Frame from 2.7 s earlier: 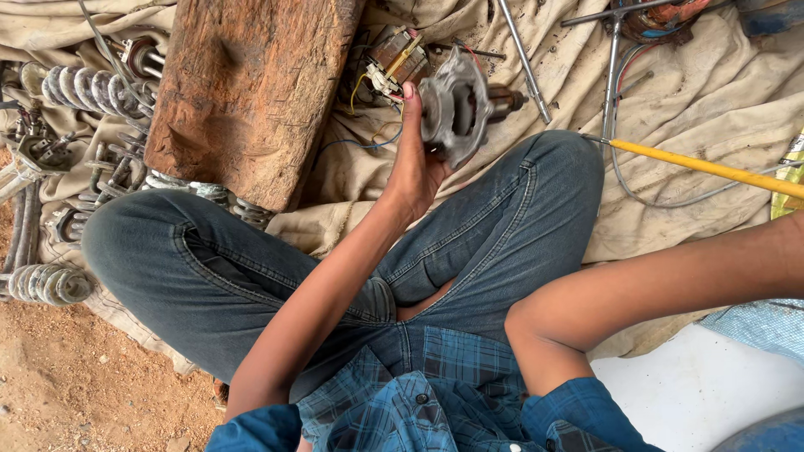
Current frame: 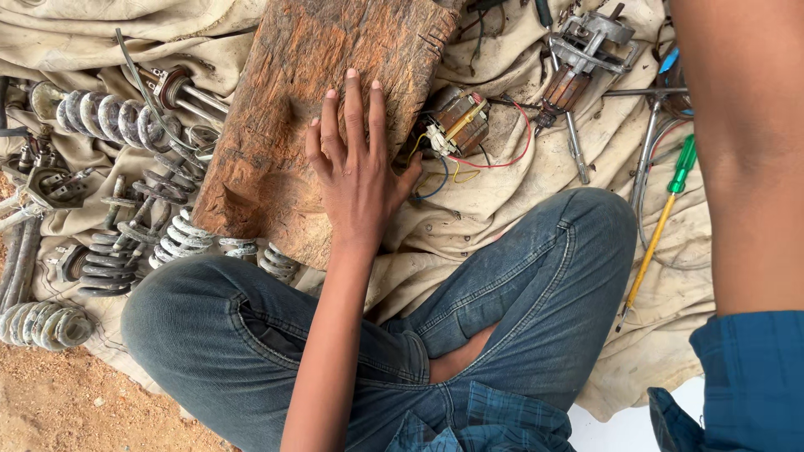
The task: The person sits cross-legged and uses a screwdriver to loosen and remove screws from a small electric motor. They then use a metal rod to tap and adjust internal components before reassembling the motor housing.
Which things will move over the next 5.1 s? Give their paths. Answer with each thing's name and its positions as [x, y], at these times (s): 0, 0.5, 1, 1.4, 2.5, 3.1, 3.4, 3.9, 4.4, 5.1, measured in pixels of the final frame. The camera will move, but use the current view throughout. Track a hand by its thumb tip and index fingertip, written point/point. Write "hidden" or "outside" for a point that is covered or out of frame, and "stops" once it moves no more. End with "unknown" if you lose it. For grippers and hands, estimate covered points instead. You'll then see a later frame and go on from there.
silver electric motor with wires: hidden [611, 52] [611, 52] [508, 131] [697, 205] [474, 274] [463, 257] [460, 247] [439, 263] [448, 237]
left hand: [417, 163]/[369, 86] [424, 144]/[375, 76] [418, 124]/[389, 85] [472, 165]/[468, 128] [571, 302]/[566, 261] [400, 273]/[423, 219] [390, 229]/[425, 218] [402, 243]/[405, 243] [413, 223]/[401, 228] [451, 273]/[412, 238]

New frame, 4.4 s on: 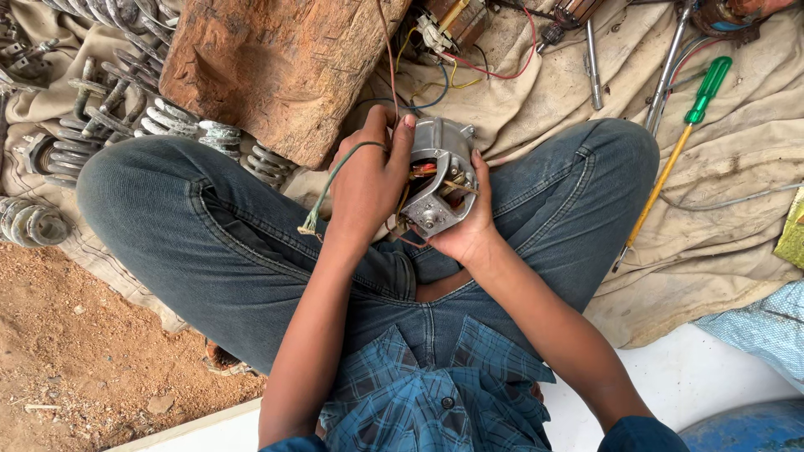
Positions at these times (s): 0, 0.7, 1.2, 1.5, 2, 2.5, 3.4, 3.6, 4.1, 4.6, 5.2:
screwdriver with green handle and yellow shaft: [676, 153] [676, 153] [676, 153] [676, 153] [676, 153] [676, 153] [676, 153] [687, 164] [689, 155] [747, 279] [723, 258]
silver electric motor with wires: [435, 173] [446, 152] [453, 138] [449, 145] [451, 143] [459, 140] [480, 176] [483, 184] [478, 180] [490, 193] [493, 198]
left hand: [409, 117]/[395, 128] [445, 161]/[405, 119] [460, 179]/[473, 126] [446, 182]/[453, 128] [447, 182]/[457, 118] [469, 179]/[487, 123] [481, 216]/[500, 170] [473, 216]/[498, 179] [483, 208]/[478, 139] [483, 233]/[518, 160] [484, 234]/[523, 180]
right hand: [480, 151]/[416, 153] [485, 142]/[433, 137] [498, 176]/[501, 150] [467, 153]/[474, 143] [478, 170]/[486, 178] [476, 193]/[475, 190] [492, 239]/[490, 218] [702, 111]/[709, 101] [706, 105]/[737, 70] outside outside

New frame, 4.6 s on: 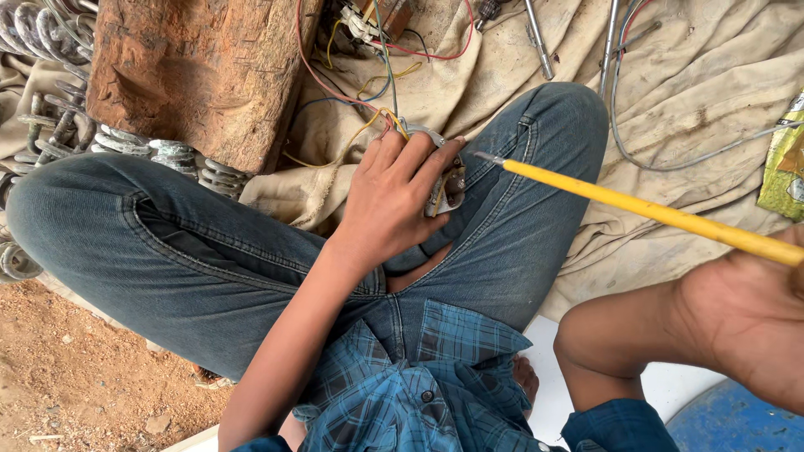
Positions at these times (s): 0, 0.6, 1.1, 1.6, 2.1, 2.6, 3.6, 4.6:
screwdriver with green handle and yellow shaft: [716, 231] [666, 206] [635, 209] [665, 199] [612, 212] [643, 218] [628, 240] [566, 259]
silver electric motor with wires: [435, 173] [440, 178] [442, 176] [440, 175] [443, 171] [442, 176] [432, 173] [418, 159]
left hand: [440, 216]/[457, 136] [442, 217]/[467, 156] [441, 216]/[464, 147] [451, 211]/[440, 141] [449, 201]/[453, 143] [447, 207]/[478, 155] [436, 202]/[465, 155] [425, 184]/[411, 128]
right hand: outside outside/[774, 266] outside/[784, 252] unknown

